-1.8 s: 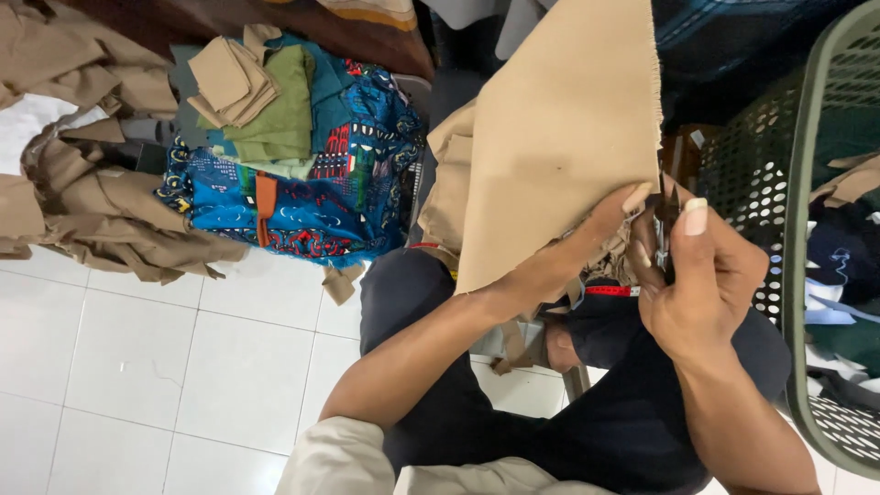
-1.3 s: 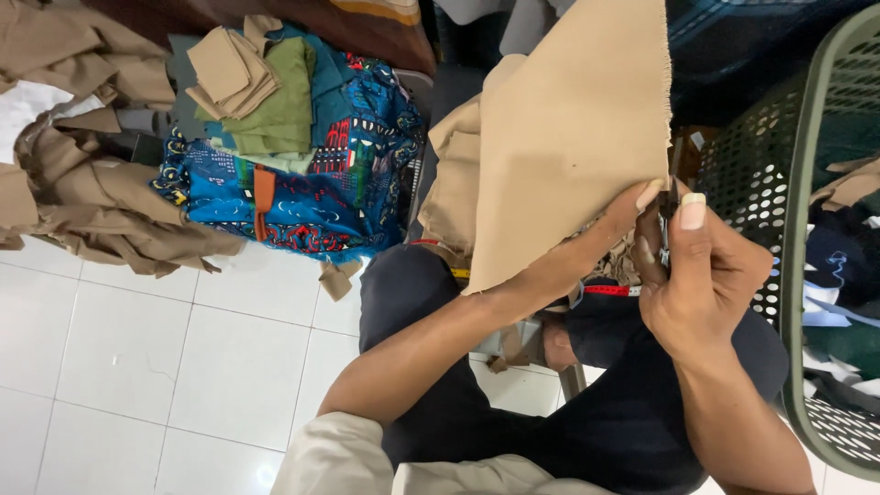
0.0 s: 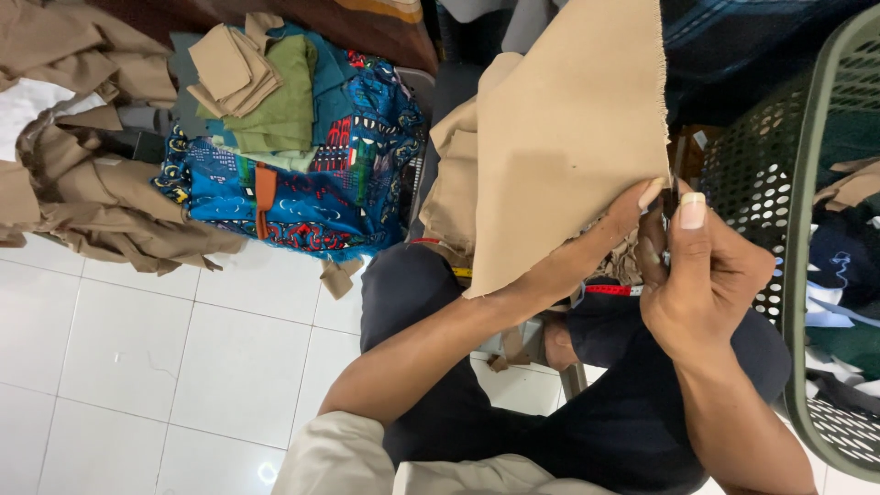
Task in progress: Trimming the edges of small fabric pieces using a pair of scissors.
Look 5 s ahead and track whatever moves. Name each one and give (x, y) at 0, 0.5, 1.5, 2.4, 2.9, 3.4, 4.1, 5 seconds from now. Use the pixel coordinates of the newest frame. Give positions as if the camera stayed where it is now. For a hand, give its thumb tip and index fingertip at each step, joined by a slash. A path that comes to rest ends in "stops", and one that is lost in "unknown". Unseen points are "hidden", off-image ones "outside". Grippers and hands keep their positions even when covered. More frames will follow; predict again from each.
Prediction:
tan fabric piece: (575, 131) (576, 132) (576, 132) (601, 143) (609, 148) (608, 149) (618, 153) (604, 157)
small black scissors (thread snips): (671, 206) (670, 207) (672, 205) (684, 215) (690, 216) (690, 217) (728, 223) (686, 222)
left hand: (611, 202)/(656, 166) (657, 194)/(649, 174) (662, 204)/(656, 160) (667, 213)/(658, 181) (659, 234)/(667, 193) (672, 224)/(665, 179) (661, 266)/(673, 209) (656, 213)/(654, 182)
right hand: (693, 204)/(677, 282) (692, 204)/(672, 279) (693, 202)/(676, 281) (708, 206)/(685, 282) (712, 204)/(657, 247) (712, 204)/(659, 249) (684, 202)/(680, 241) (711, 219)/(684, 291)

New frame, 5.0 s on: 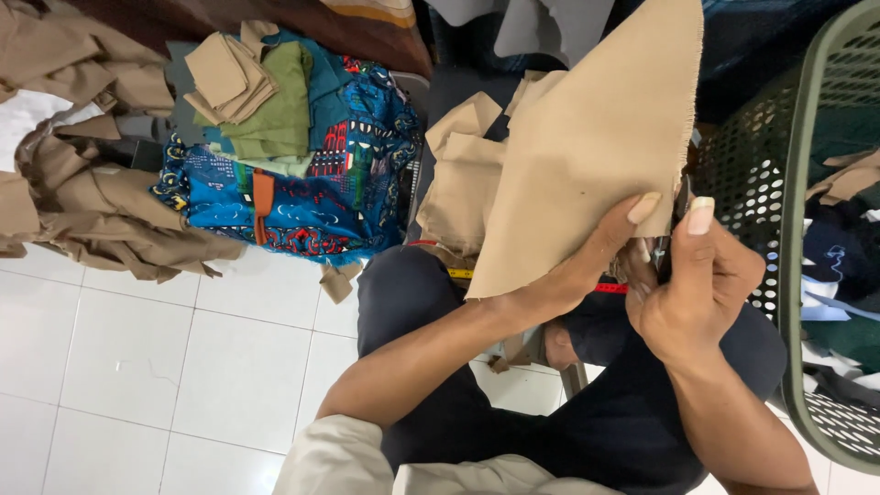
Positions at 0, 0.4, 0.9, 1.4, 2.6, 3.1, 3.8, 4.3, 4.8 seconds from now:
right hand: (703, 214)/(678, 286) (703, 207)/(676, 286) (696, 207)/(664, 281) (692, 207)/(663, 284) (697, 206)/(662, 279) (696, 207)/(658, 281) stops

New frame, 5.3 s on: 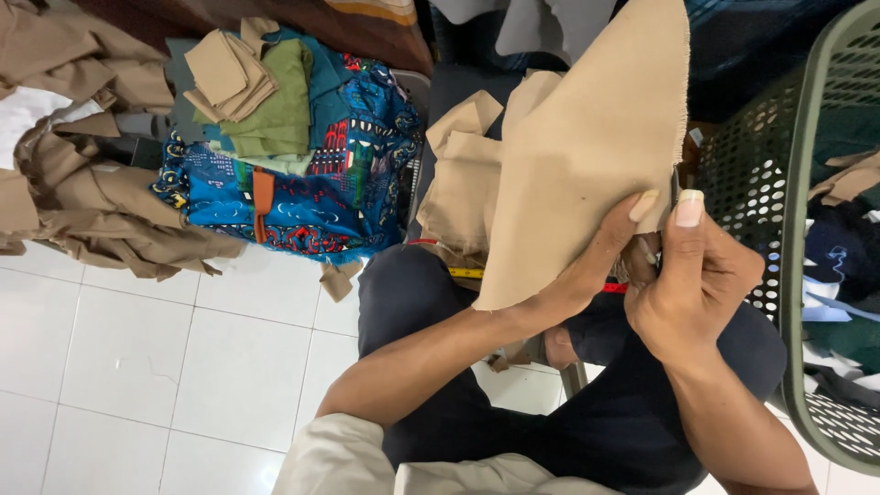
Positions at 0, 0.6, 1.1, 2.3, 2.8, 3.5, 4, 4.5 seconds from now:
tan fabric piece: (590, 158) (590, 157) (598, 159) (599, 161) (606, 164) stops
small black scissors (thread snips): (672, 209) (675, 206) (681, 207) (680, 206) (689, 204) (694, 202) stops
left hand: (649, 214)/(649, 171) (651, 218)/(643, 171) (632, 239)/(652, 200) (617, 224)/(646, 213) (616, 224)/(656, 219) (624, 228)/(657, 221) stops
right hand: (688, 204)/(662, 281) (698, 206)/(661, 280) (700, 206)/(671, 283) (697, 203)/(674, 282) (712, 205)/(671, 283) (715, 202)/(675, 283) (714, 204)/(676, 284) (722, 203)/(672, 281)

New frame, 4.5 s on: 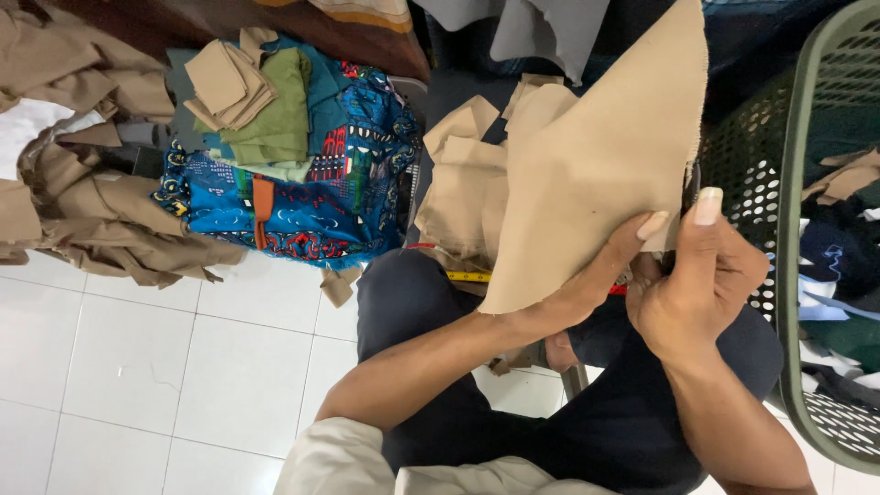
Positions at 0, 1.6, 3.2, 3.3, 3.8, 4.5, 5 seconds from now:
tan fabric piece: (602, 169) (615, 179) (611, 174) (608, 169) (604, 166) (571, 151) (577, 149)
small black scissors (thread snips): (689, 199) (702, 192) (800, 194) (805, 185) (789, 185) (681, 227) (706, 228)
left hand: (619, 237)/(649, 220) (623, 237)/(652, 229) (583, 204)/(634, 203) (624, 203)/(644, 190) (656, 225)/(651, 181) (622, 196)/(644, 198) (643, 220)/(641, 178)
right hand: (711, 205)/(665, 282) (719, 208)/(665, 273) (748, 163)/(700, 199) (739, 160)/(723, 183) (727, 171)/(707, 155) (645, 204)/(633, 212) (659, 209)/(649, 209)

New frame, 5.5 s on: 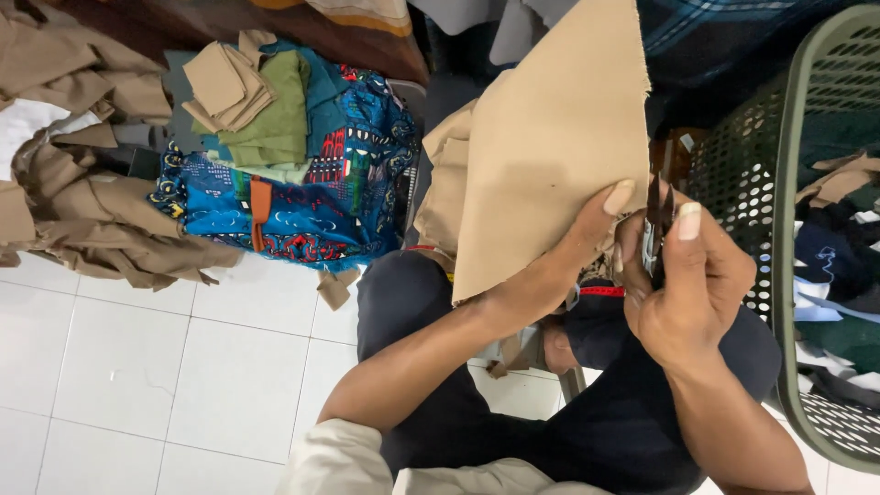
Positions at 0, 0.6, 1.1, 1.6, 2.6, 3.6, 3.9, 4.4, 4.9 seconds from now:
left hand: (625, 200)/(618, 157) (618, 187)/(628, 198) (620, 189)/(623, 225) (619, 190)/(619, 236) (621, 194)/(626, 204) (623, 195)/(627, 197) (624, 200)/(623, 169) (622, 201)/(618, 151) (622, 202)/(608, 154)
right hand: (689, 217)/(624, 252) (668, 221)/(621, 258) (671, 219)/(623, 257) (667, 215)/(625, 269) (668, 216)/(650, 286) (674, 214)/(653, 282) (672, 214)/(650, 281) (673, 214)/(658, 282) (669, 213)/(650, 281)

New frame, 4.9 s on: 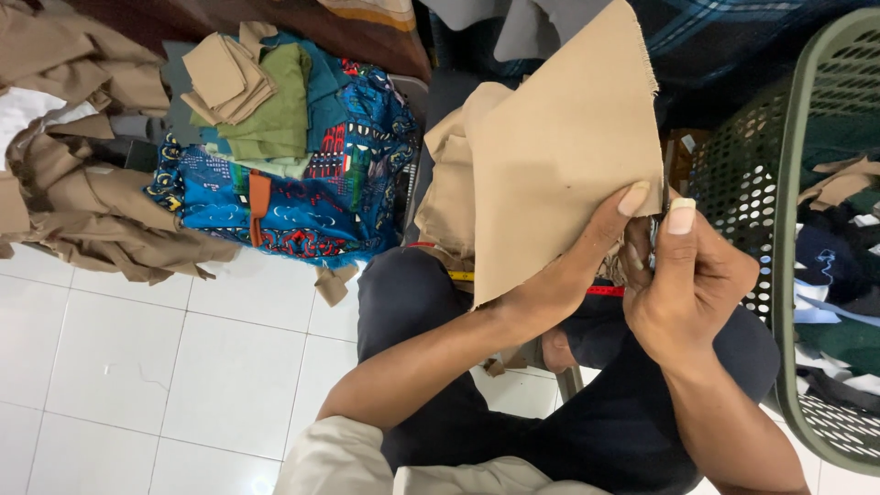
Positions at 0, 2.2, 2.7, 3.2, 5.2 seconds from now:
tan fabric piece: (567, 148) (554, 133) (561, 138) (561, 139) (563, 146)
left hand: (634, 200)/(620, 153) (607, 205)/(617, 158) (641, 202)/(623, 212) (627, 194)/(640, 171) (638, 243)/(645, 187)
right hand: (681, 212)/(658, 280) (702, 218)/(640, 202) (682, 224)/(650, 289) (679, 220)/(664, 295) (681, 215)/(656, 283)

